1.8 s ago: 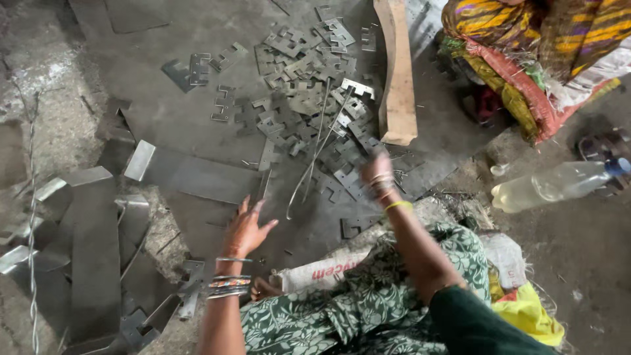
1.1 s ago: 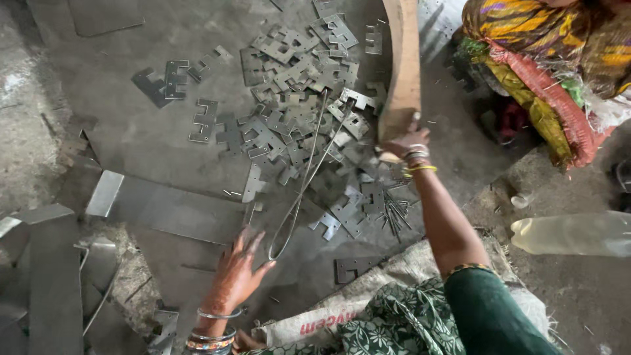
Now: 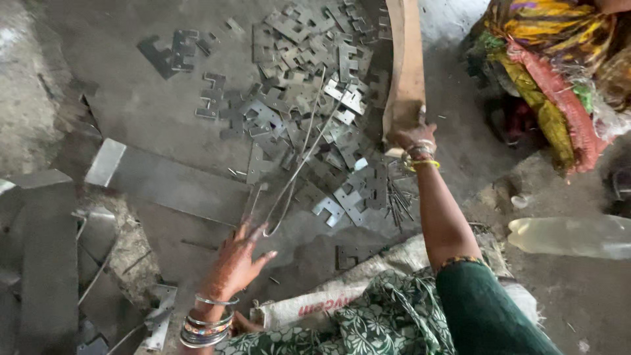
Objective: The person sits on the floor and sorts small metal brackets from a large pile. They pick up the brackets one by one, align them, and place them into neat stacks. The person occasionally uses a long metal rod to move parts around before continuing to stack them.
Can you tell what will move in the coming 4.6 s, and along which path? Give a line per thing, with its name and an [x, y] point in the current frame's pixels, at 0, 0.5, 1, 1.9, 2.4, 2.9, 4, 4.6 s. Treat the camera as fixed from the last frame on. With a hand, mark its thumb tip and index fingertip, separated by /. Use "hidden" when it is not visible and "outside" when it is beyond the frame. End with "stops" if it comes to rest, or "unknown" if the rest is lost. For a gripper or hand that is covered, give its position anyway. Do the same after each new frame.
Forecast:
curved wooden block: [407, 67] [399, 72] [405, 113] stops
looped metal rod with hooked ends: [305, 156] [305, 156] [305, 156] [362, 160] [388, 193] [488, 239] [460, 228] [470, 269]
long metal strip with bent ends: [170, 184] [170, 184] [172, 194] [169, 192] [163, 201] [171, 203] stops
left hand: [275, 255]/[266, 221] [265, 236]/[245, 200] [257, 222]/[250, 213] [230, 233]/[228, 228] [259, 250]/[243, 228] [278, 267]/[264, 244] [295, 264]/[283, 241] [298, 259]/[286, 237]
right hand: [389, 137]/[428, 118] [368, 139]/[415, 109] [354, 203]/[356, 195] [340, 182]/[349, 172] [390, 203]/[382, 185] [522, 266]/[507, 245] [474, 242]/[459, 222] [505, 290]/[478, 264]

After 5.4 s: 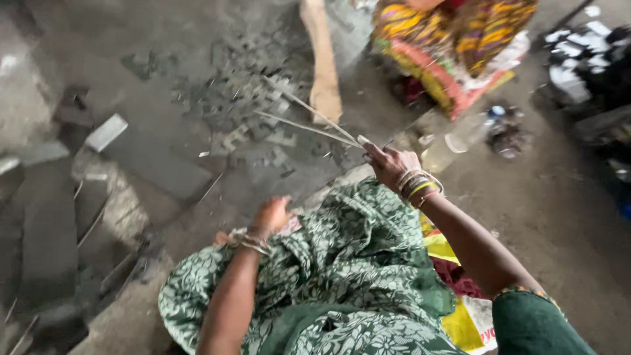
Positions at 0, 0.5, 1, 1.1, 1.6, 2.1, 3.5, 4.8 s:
looped metal rod with hooked ends: [345, 139] [355, 129] [236, 147] [218, 161] stops
left hand: [300, 212]/[293, 195] [286, 223]/[273, 215] [257, 317]/[251, 281] [239, 327]/[237, 290] [238, 319]/[233, 283] [212, 338]/[220, 295] [280, 275]/[278, 261] [266, 242]/[265, 230]
right hand: [369, 160]/[363, 142] [368, 145]/[377, 140] [279, 151]/[284, 112] [283, 153]/[280, 124] [343, 225]/[334, 219] [368, 163]/[362, 163] [363, 212]/[361, 208] [377, 202]/[374, 202]

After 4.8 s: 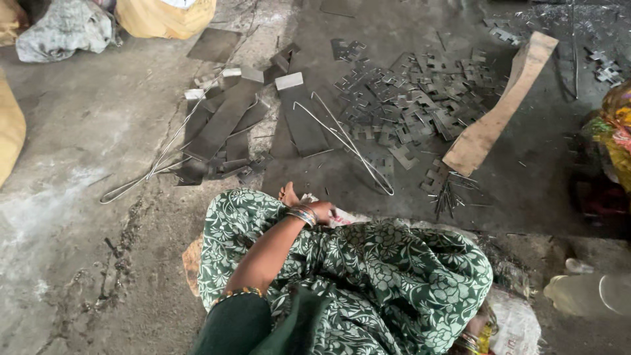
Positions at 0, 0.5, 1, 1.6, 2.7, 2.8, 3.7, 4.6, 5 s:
looped metal rod with hooked ends: [347, 144] [347, 144] [348, 141] [370, 94] [481, 96] [482, 99] [400, 153] [402, 164] [449, 157]
long metal strip with bent ends: [302, 115] [302, 115] [303, 115] [300, 113] [300, 130] [300, 130] [303, 122] stops
left hand: [333, 228]/[340, 219] [353, 214]/[363, 199] [331, 156]/[328, 161] [334, 181]/[336, 160] [307, 176]/[310, 178] [305, 179]/[309, 178] [312, 166]/[309, 170] [304, 165]/[305, 166] [340, 170]/[341, 163]
right hand: [460, 282]/[459, 280] [516, 239]/[515, 239] [377, 175]/[386, 162] [368, 117]/[384, 105] [470, 95]/[480, 103] [472, 95]/[483, 105] [377, 169]/[396, 166] [436, 196]/[439, 188] [438, 186]/[453, 177]

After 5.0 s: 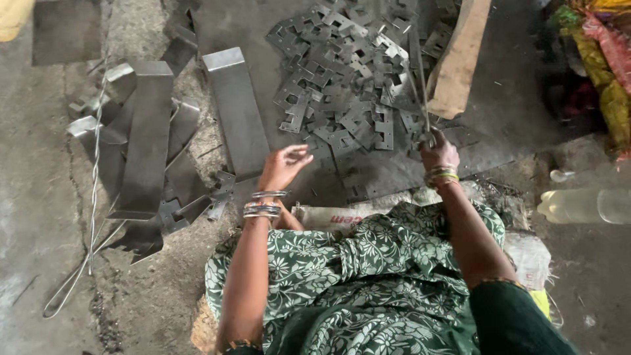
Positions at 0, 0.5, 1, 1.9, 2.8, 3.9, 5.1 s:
stack of notched metal brackets: hidden [324, 158] [320, 151] [308, 156] [313, 158] [303, 150] [302, 144]
left hand: [310, 159]/[306, 148] [323, 153]/[326, 152] [320, 149]/[319, 145] [311, 135]/[295, 137] [317, 139]/[315, 139] [291, 124]/[300, 133] [312, 134]/[307, 135]
right hand: [418, 140]/[430, 124] [378, 121]/[390, 117] [357, 133]/[359, 115] [344, 139]/[348, 128] [362, 148]/[364, 124] [336, 138]/[334, 119] [338, 100]/[351, 94]

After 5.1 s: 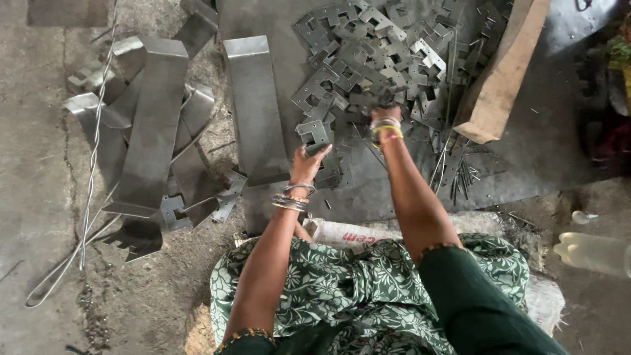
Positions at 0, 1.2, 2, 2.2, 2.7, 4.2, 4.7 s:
stack of notched metal brackets: [320, 150] [334, 157] [330, 158] [329, 158] [327, 158] [319, 151] [275, 143]
left hand: [333, 142]/[326, 140] [333, 140]/[324, 140] [315, 132]/[322, 123] [323, 136]/[326, 133] [322, 137]/[324, 137] [322, 135]/[319, 126] [274, 128]/[273, 129]
right hand: [364, 107]/[378, 102] [378, 126]/[362, 100] [368, 114]/[381, 96] [364, 138]/[373, 112] [357, 137]/[372, 133] [361, 110]/[361, 108] [314, 115]/[288, 93]

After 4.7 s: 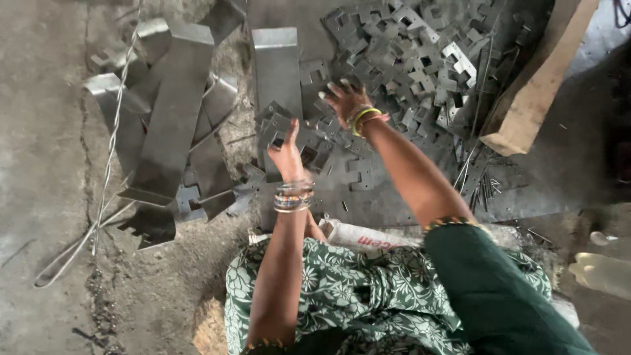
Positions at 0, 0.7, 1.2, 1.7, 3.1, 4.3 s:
stack of notched metal brackets: [296, 140] [317, 145] [329, 141] [333, 141] [332, 142] [326, 139]
left hand: [296, 125]/[294, 125] [325, 122]/[315, 122] [334, 127]/[326, 117] [313, 119]/[320, 106] [324, 122]/[322, 114] [313, 120]/[314, 115]
right hand: [337, 114]/[312, 89] [386, 117]/[386, 103] [362, 141]/[361, 121] [369, 132]/[376, 108] [365, 118]/[371, 94] [368, 92]/[361, 76]

